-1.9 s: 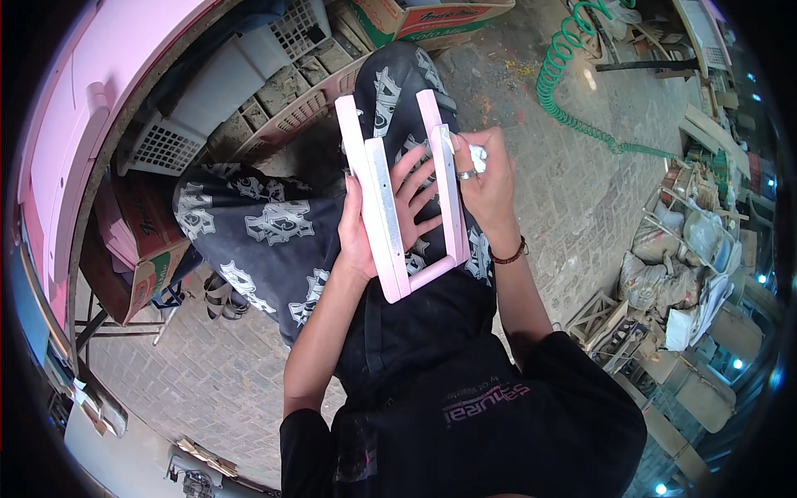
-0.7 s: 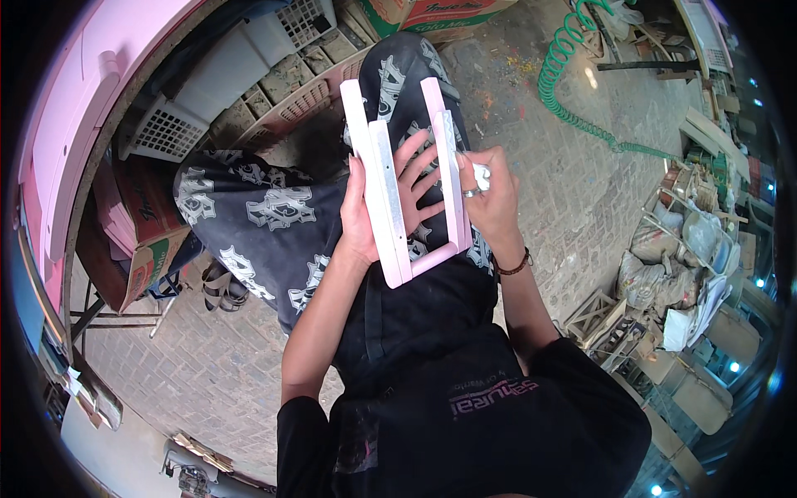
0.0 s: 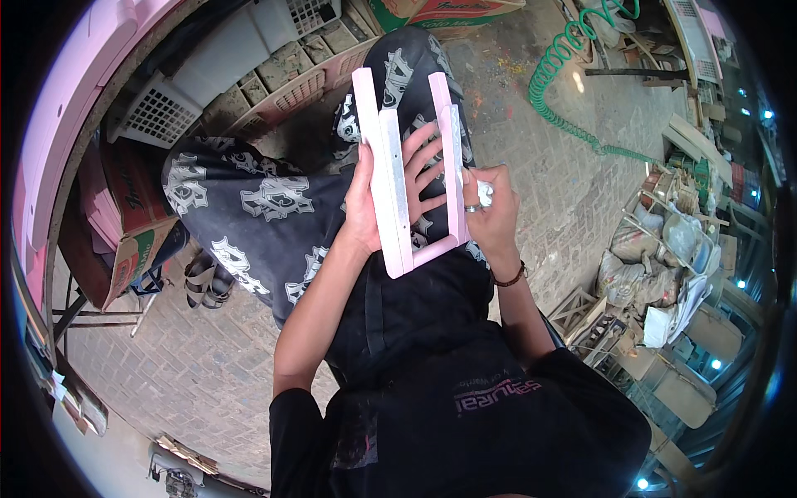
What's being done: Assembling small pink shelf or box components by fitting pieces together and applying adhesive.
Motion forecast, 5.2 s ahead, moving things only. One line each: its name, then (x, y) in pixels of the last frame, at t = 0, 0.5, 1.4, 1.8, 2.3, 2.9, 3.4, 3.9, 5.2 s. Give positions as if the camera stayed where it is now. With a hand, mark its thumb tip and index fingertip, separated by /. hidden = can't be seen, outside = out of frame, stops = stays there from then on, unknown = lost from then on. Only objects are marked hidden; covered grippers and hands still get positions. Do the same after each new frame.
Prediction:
white plastic glue bag: (483, 193) (484, 207) (491, 157) (488, 161) (488, 179) (495, 177) (507, 218) (485, 188) (486, 217)
right hand: (465, 175)/(474, 173) (466, 189)/(476, 188) (470, 143)/(476, 142) (466, 148)/(473, 147) (467, 165)/(473, 166) (483, 175)/(455, 139) (497, 214)/(461, 183) (465, 178)/(472, 166) (468, 207)/(478, 199)

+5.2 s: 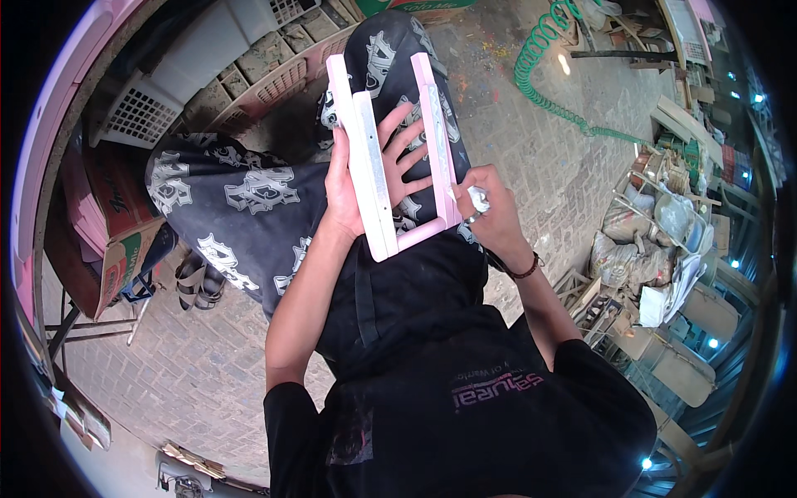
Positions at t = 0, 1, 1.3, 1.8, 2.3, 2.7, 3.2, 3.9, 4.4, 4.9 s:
white plastic glue bag: (477, 199) (474, 199) (479, 159) (409, 99) (406, 108) (406, 123) (412, 138) (415, 163) (418, 179) (411, 194)
right hand: (459, 189)/(468, 181) (458, 188)/(466, 178) (449, 149)/(460, 132) (382, 91)/(395, 81) (380, 101)/(395, 89) (385, 117)/(391, 98) (391, 133)/(395, 116) (396, 156)/(399, 144) (397, 173)/(402, 161) (393, 190)/(396, 177)

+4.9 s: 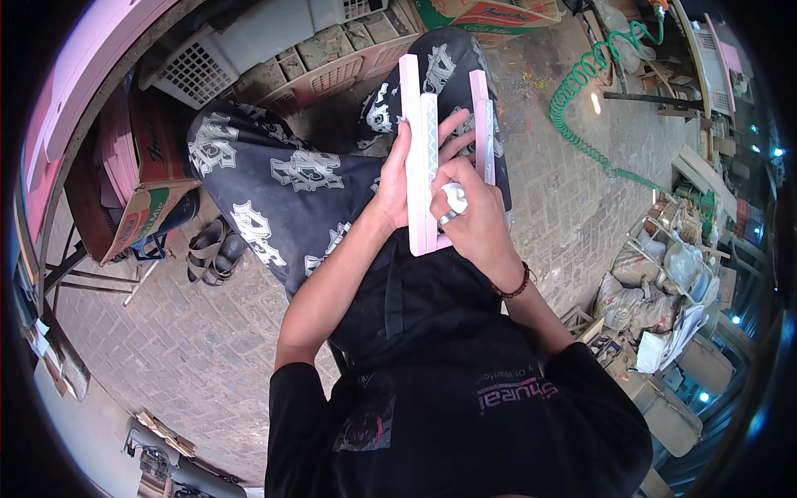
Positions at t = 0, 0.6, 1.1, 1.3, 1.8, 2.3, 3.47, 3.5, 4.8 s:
pink U-shaped wooden frame: (445, 159) (445, 162) (433, 165) (437, 164) (436, 154) (375, 141) (239, 233) (240, 225) (236, 264)
white plastic glue bag: (455, 198) (453, 215) (591, 116) outside hidden hidden hidden hidden hidden
left hand: (396, 116)/(463, 115) (396, 117)/(463, 116) (380, 126)/(444, 116) (377, 125)/(438, 114) (386, 121)/(440, 107) (289, 144)/(348, 87) (179, 306)/(164, 228) (178, 299)/(165, 220) (215, 403)/(178, 195)
right hand: (438, 191)/(443, 180) (439, 209)/(443, 198) (595, 107)/(595, 86) unknown

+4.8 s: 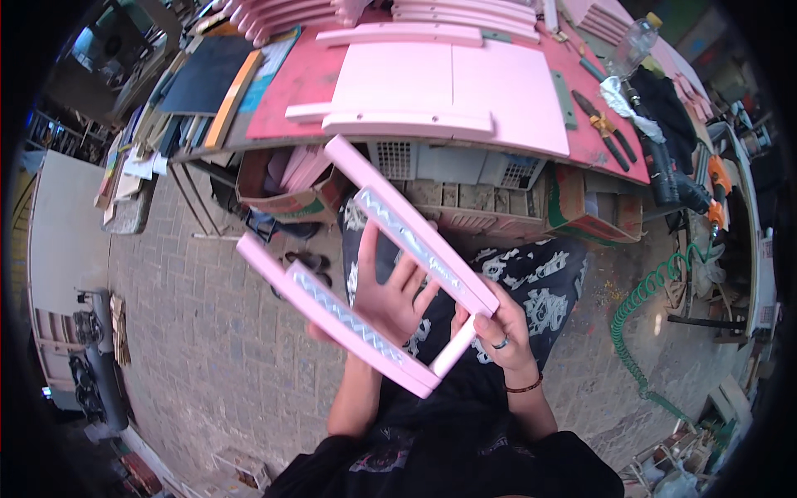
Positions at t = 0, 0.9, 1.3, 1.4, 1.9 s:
pink U-shaped wooden frame: (377, 280) outside (495, 74) (492, 82) (498, 87)
left hand: (294, 332)/(368, 220) (504, 59)/outside (493, 123)/(529, 44) (489, 128)/(526, 50) (518, 137)/(518, 51)
right hand: (477, 319)/(464, 275) (565, 244)/(563, 199) (571, 245)/(572, 209) (567, 241)/(568, 207) (571, 217)/(575, 182)

